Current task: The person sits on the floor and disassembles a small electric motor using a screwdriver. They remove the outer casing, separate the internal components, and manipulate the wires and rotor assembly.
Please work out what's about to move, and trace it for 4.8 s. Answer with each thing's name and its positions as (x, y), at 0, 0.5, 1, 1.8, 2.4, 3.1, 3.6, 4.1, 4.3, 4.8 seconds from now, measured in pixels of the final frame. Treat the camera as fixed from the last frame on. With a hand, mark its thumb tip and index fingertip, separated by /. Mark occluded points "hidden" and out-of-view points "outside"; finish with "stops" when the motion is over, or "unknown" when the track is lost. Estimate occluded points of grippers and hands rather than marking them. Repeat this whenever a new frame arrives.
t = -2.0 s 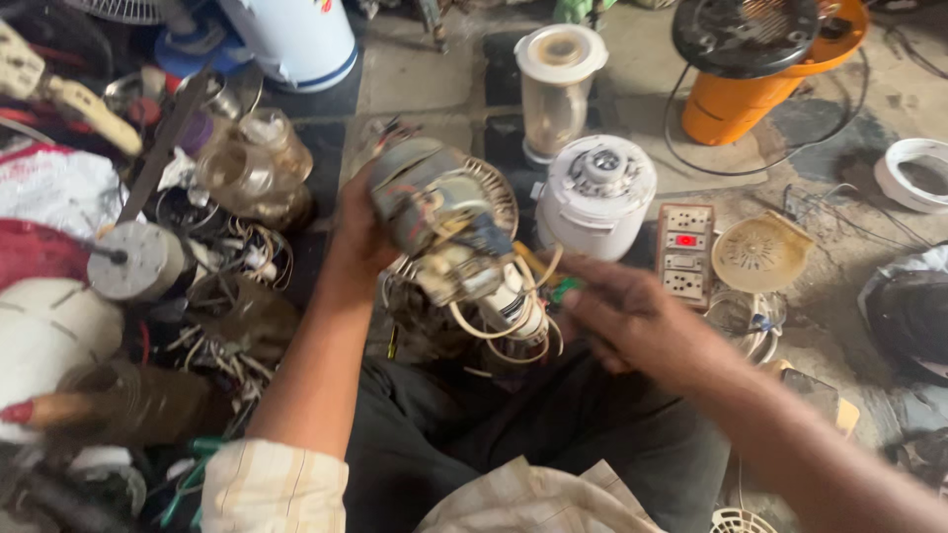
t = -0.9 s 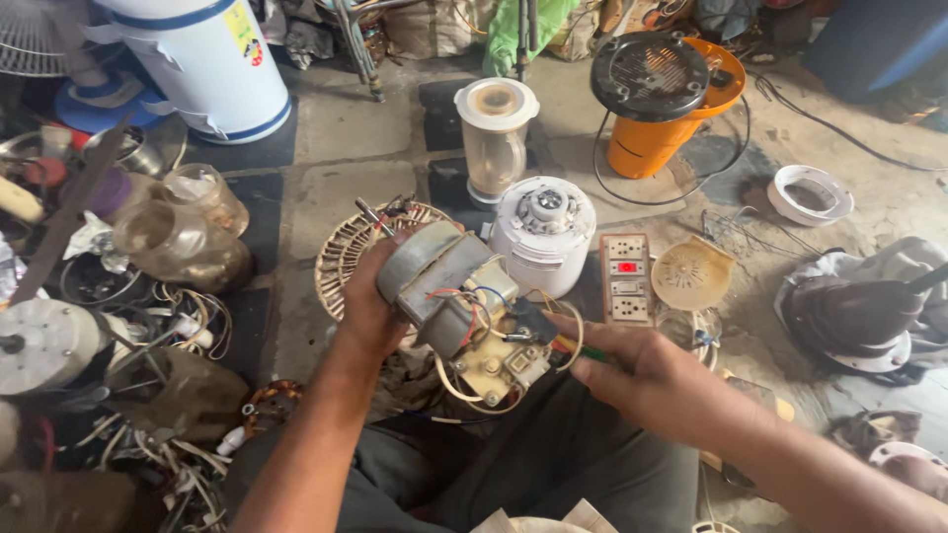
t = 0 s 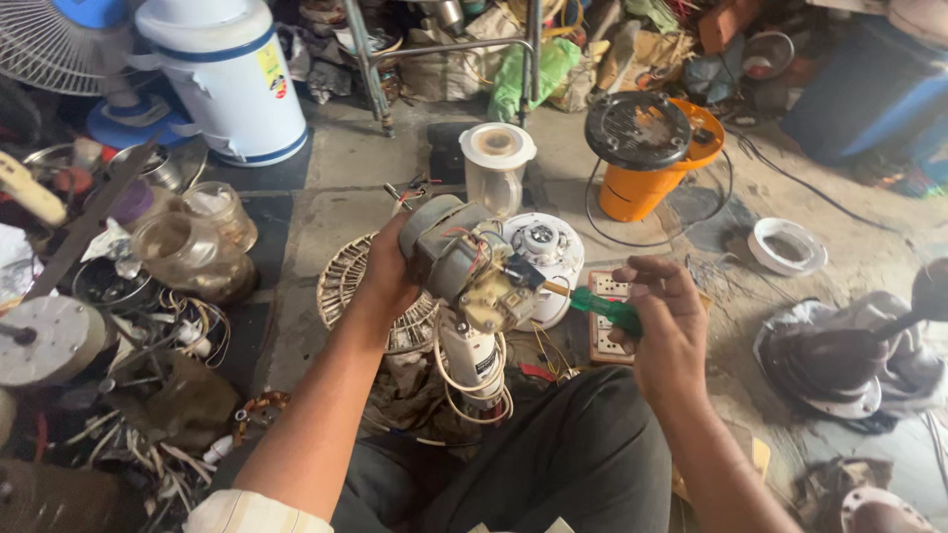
green-handled screwdriver: (592, 303) (583, 291) (585, 302) (587, 301) (587, 307) (568, 299) (582, 320) (594, 340) (557, 357) (554, 328)
motor rotor with rear housing and gearbox: (481, 281) (484, 270) (490, 279) (480, 282) (493, 284) (496, 294) (499, 297) (516, 277) (535, 293) (563, 278)
stator with copper windings: (449, 255) (439, 246) (446, 251) (440, 251) (451, 258) (453, 267) (450, 270) (465, 255) (488, 266) (520, 253)
grey metal motor end cover: (428, 232) (418, 227) (423, 230) (417, 230) (427, 235) (429, 245) (426, 248) (435, 241) (455, 251) (484, 241)
left hand: (412, 210)/(447, 204) (397, 209)/(434, 199) (404, 211)/(443, 205) (402, 211)/(437, 203) (408, 211)/(442, 205) (408, 224)/(443, 220) (402, 222)/(444, 218) (407, 213)/(449, 206) (412, 219)/(466, 214) (427, 233)/(480, 214)
right hand: (641, 289)/(639, 265) (607, 299)/(629, 291) (624, 300)/(617, 289) (638, 304)/(617, 288) (573, 322)/(573, 268) (558, 314)/(551, 276) (556, 312)/(554, 300) (560, 249)/(548, 241) (602, 263)/(537, 251) (606, 240)/(571, 243)

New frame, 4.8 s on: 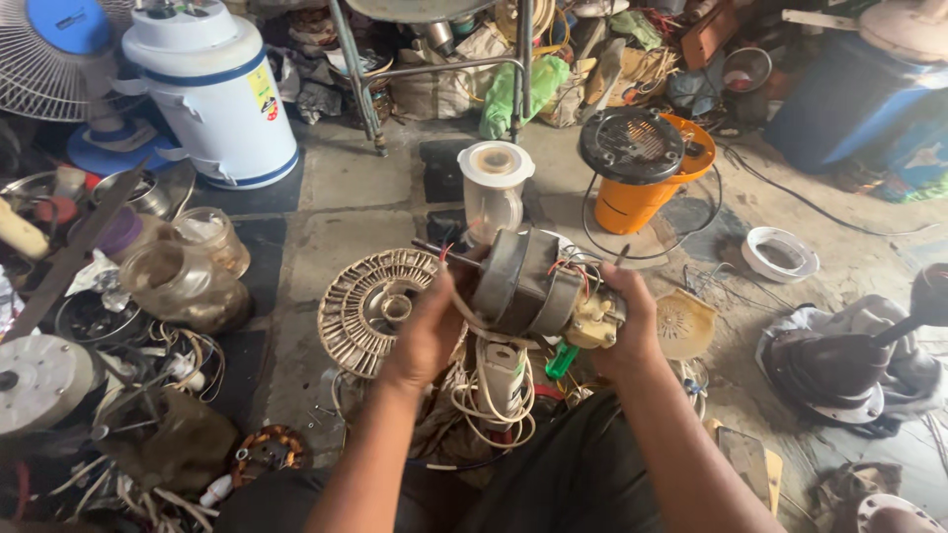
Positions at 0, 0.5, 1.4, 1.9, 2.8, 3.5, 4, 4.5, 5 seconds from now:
motor rotor with rear housing and gearbox: (575, 308) (558, 305) (562, 302) (566, 306) (562, 312) stops
stator with copper windings: (530, 284) (508, 285) (515, 284) (519, 288) (510, 293) (500, 293) (505, 293) stops
grey metal motor end cover: (498, 275) (473, 281) (480, 280) (485, 282) (475, 289) stops
left hand: (442, 271)/(490, 247) (461, 281)/(467, 260) (469, 279)/(480, 260) (470, 285)/(483, 273) (465, 289)/(477, 275) (455, 291)/(467, 271) (460, 291)/(473, 271) stops
right hand: (612, 267)/(577, 270) (587, 261)/(548, 262) (592, 258)/(552, 257) (595, 260)/(556, 259) (595, 266)/(554, 265) (583, 265)/(544, 268) stops

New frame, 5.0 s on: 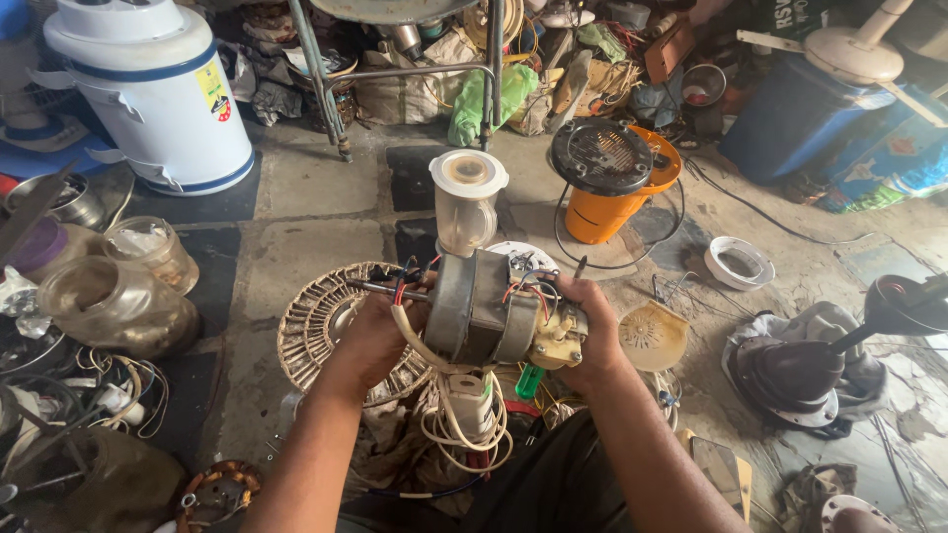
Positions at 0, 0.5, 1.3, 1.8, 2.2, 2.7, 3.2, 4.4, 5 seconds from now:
green-handled screwdriver: (530, 379) (533, 382) (529, 385) (531, 388) (532, 384) (539, 385) (558, 392) hidden hidden
motor rotor with rear housing and gearbox: (538, 329) (540, 334) (532, 338) (538, 336) (535, 330) (534, 328) (509, 327) (499, 300) (549, 273)
stator with copper windings: (487, 308) (489, 313) (480, 314) (487, 314) (484, 307) (484, 302) (455, 315) (462, 302) (512, 273)
grey metal motor end cover: (450, 303) (452, 308) (444, 308) (449, 309) (447, 301) (449, 295) hidden (436, 315) (472, 275)
white fan stand arm with cord: (470, 406) (474, 409) (470, 409) (473, 412) (470, 405) (471, 405) (461, 408) (435, 410) (443, 391)
left hand: (442, 307)/(454, 287) (437, 315)/(450, 291) (432, 309)/(434, 288) (439, 310)/(443, 285) (407, 292)/(416, 285) (325, 296)/(357, 280) (462, 227)/(486, 220) (447, 213)/(449, 197) (259, 429)/(262, 424)
right hand: (568, 280)/(523, 282) (570, 282)/(526, 280) (564, 287)/(519, 283) (568, 286)/(524, 286) (568, 284)/(522, 286) (571, 285)/(525, 288) (585, 305)/(552, 304) (462, 362)/(480, 236) (511, 335)/(524, 239)

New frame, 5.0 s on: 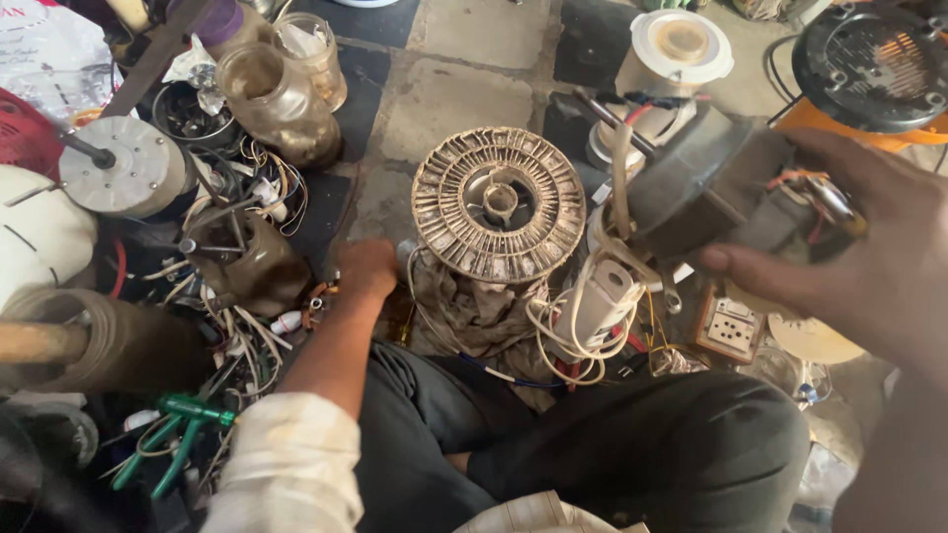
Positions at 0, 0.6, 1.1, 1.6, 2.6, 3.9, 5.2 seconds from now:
green-handled screwdriver: hidden hidden outside hidden hidden (595, 488) (595, 488)
motor rotor with rear housing and gearbox: (807, 207) (778, 225) (753, 259) (746, 217) (786, 293) (810, 370) (799, 332)
stator with copper windings: (748, 192) (721, 210) (694, 221) (682, 183) (719, 245) (771, 332) (777, 304)
grey metal motor end cover: (689, 181) (676, 195) (699, 210) (683, 174) (745, 239) (563, 157) (453, 119)
white fan stand arm with cord: (600, 301) (607, 311) (631, 327) (622, 315) (642, 344) (580, 291) (527, 272)
left hand: (383, 268)/(385, 264) (552, 136)/(560, 94) (659, 281)/(727, 137) (664, 243)/(698, 119) (693, 314)/(794, 163) (524, 177)/(559, 80) (432, 95)/(419, 77)
right hand: (716, 268)/(783, 152) (707, 280)/(780, 137) (781, 347)/(829, 316) (660, 351)/(695, 303) (759, 343)/(784, 236) (867, 413)/(816, 345) (852, 356)/(788, 315)

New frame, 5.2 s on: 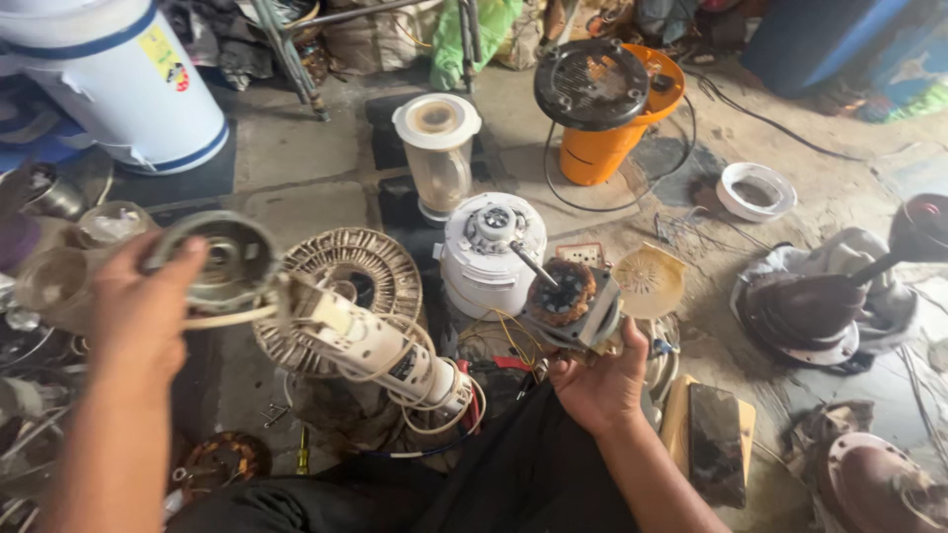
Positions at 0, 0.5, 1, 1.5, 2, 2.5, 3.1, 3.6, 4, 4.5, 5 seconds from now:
motor rotor with rear housing and gearbox: (592, 314) (583, 317) (577, 315) (570, 324) (573, 327) (559, 322) (558, 330) (524, 346) (527, 350) (522, 361) (502, 424)
stator with copper windings: (567, 298) (554, 303) (548, 302) (560, 321) (545, 322) (528, 316) (520, 324) (473, 346) (474, 352) (468, 363) (442, 414)
grey metal motor end cover: (216, 262) (55, 400) (229, 373) (266, 387) stops
white fan stand arm with cord: (378, 352) (280, 314) (346, 254) (353, 251) stops
left hand: (193, 248)/(180, 236) (54, 408)/(72, 386) (230, 384)/(238, 357) (284, 401)/(249, 403) (507, 327)/(510, 290) (480, 298)/(488, 292) (463, 310)/(464, 284) (485, 347)/(475, 313) (487, 353)/(468, 324) (501, 397)/(449, 332) (461, 446)/(432, 377)
right hand: (631, 318)/(583, 303) (625, 316)/(575, 302) (617, 311)/(571, 299) (617, 310)/(560, 305) (612, 314)/(553, 304) (597, 315)/(545, 311) (595, 324)/(551, 307) (541, 347)/(538, 311) (547, 350)/(540, 316) (546, 377)/(541, 312) (536, 409)/(515, 388)

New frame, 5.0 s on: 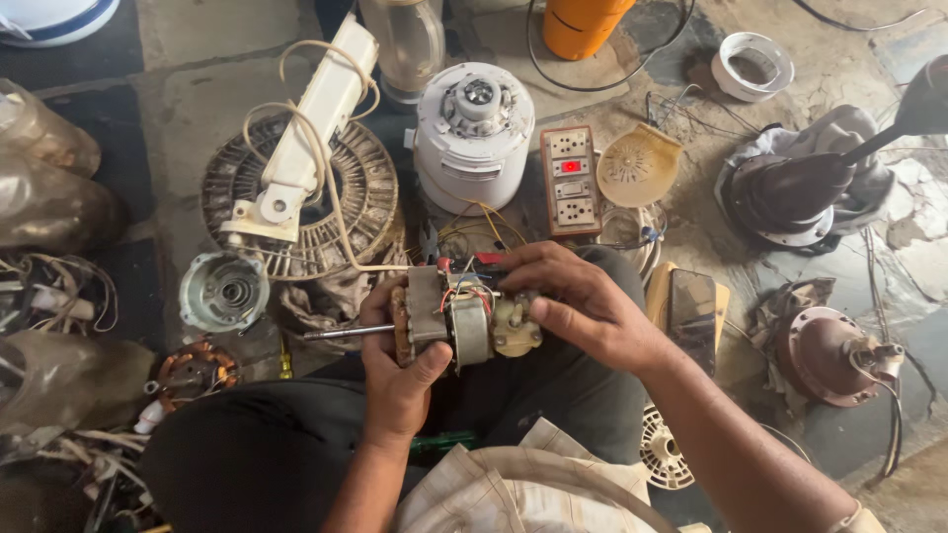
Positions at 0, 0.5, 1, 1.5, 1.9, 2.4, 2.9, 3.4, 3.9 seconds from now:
motor rotor with rear housing and gearbox: (489, 324) (466, 340) (428, 327) (436, 370) (446, 374) (461, 333) (462, 314) (553, 287) (545, 176)
stator with copper windings: (419, 317) (419, 339) (412, 341) (388, 347) (399, 345) (404, 304) (398, 298) (274, 272) (314, 278)
left hand: (444, 349)/(404, 278) (449, 383)/(393, 304) (455, 371)/(385, 303) (366, 374)/(389, 305) (393, 369)/(402, 308) (407, 336)/(394, 261) (397, 319)/(386, 262) (193, 274)/(244, 229) (206, 255)/(303, 224)
right hand: (529, 307)/(502, 285) (478, 313)/(482, 304) (449, 315)/(453, 306) (455, 322)/(435, 294) (426, 325)/(429, 308) (441, 258)/(447, 252) (461, 365)/(477, 263) (592, 311)/(568, 257) (596, 171)/(552, 163)

